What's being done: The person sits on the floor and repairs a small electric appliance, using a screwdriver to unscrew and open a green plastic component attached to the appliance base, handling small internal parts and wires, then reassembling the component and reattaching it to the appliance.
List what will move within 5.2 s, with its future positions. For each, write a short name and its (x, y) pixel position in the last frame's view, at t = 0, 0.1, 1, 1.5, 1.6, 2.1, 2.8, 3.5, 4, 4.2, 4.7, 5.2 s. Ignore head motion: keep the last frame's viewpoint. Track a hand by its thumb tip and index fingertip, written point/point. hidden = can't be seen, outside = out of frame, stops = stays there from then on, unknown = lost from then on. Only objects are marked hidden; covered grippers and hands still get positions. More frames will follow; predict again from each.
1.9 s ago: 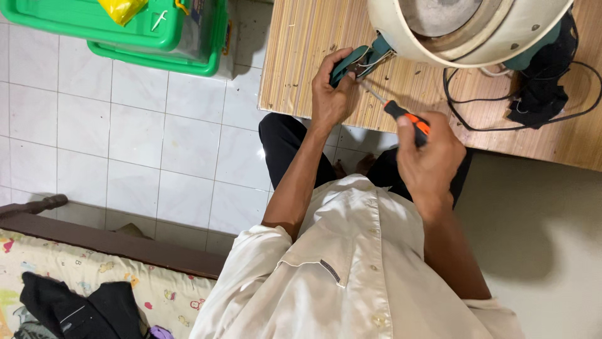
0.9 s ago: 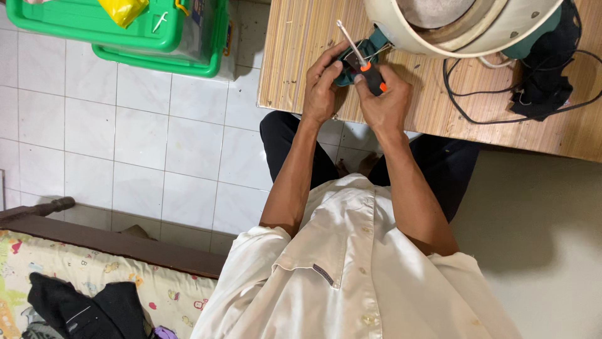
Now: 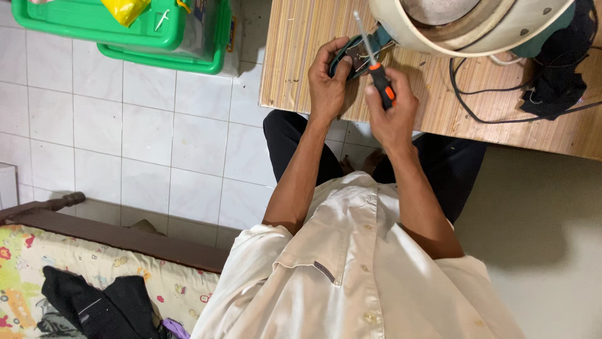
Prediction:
black and orange screwdriver: (376, 70) (384, 82) (385, 100) (386, 100) (385, 99) (386, 99) (390, 84) (386, 94) stops
left hand: (347, 59)/(345, 40) (347, 58)/(345, 40) (348, 58)/(347, 41) (348, 58)/(348, 41) (348, 58)/(347, 40) (349, 59)/(347, 42) (348, 60)/(349, 43) (354, 64)/(356, 50) (350, 65)/(350, 45) stops
right hand: (368, 87)/(380, 72) (379, 100)/(389, 87) (387, 116)/(395, 104) (387, 117)/(396, 104) (387, 116)/(397, 103) (387, 116)/(396, 102) (392, 96)/(404, 83) (387, 110)/(399, 94) (390, 112)/(401, 102) (391, 110)/(403, 102) (391, 110)/(403, 104) (390, 109)/(400, 100)

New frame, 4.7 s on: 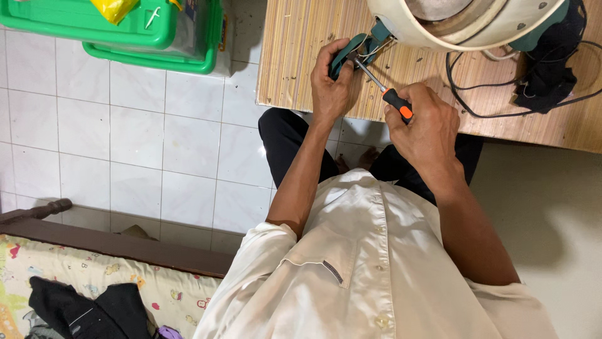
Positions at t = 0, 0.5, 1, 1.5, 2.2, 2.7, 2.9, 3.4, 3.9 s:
black and orange screwdriver: (389, 94) (390, 91) (391, 94) (387, 100) (384, 104) (375, 108) (378, 106) (382, 98) (382, 103)
right hand: (392, 107)/(404, 101) (391, 106)/(401, 97) (390, 113)/(401, 101) (385, 109)/(391, 106) (378, 114)/(389, 107) (375, 109)/(376, 111) (375, 112)/(382, 105) (375, 105)/(381, 103) (377, 90)/(372, 102)

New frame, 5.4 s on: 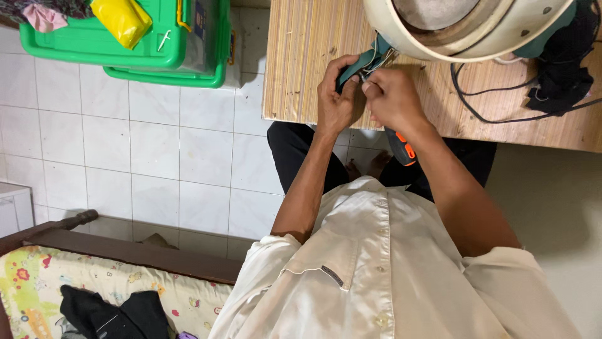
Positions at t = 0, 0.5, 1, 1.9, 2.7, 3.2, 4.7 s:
black and orange screwdriver: (393, 135) (387, 113) (380, 88) (447, 127) stops
green plastic socket housing with wires: (356, 69) (355, 68) (352, 68) (368, 73) (369, 58) (373, 47) (379, 86)
cream rice cooker body: (463, 20) (463, 20) (463, 20) (463, 20) (463, 20) (463, 20) (464, 34)
left hand: (353, 76)/(356, 58) (352, 74)/(354, 56) (355, 75)/(354, 50) (339, 75)/(360, 51) (385, 73)/(359, 39) (388, 64)/(360, 31) (386, 103)/(375, 67)
right hand: (366, 83)/(367, 89) (365, 81)/(362, 90) (383, 89)/(384, 90) (384, 85)/(395, 64) (403, 78)/(409, 67) (407, 78)/(410, 70) (420, 75)/(443, 70)

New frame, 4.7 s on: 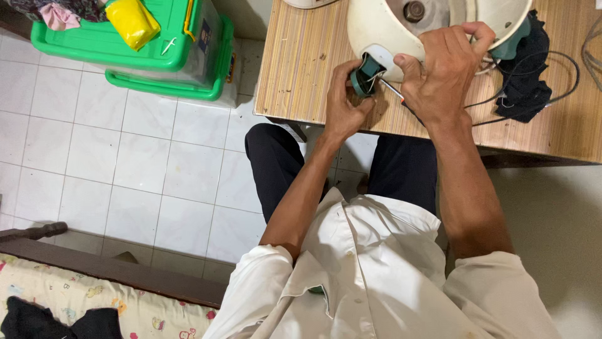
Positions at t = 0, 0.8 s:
green plastic socket housing with wires: (363, 80) (356, 98)
cream rice cooker body: (435, 28) (417, 46)
left hand: (370, 98)/(360, 61) (366, 109)/(356, 79)
right hand: (398, 55)/(418, 53) (378, 83)/(415, 51)

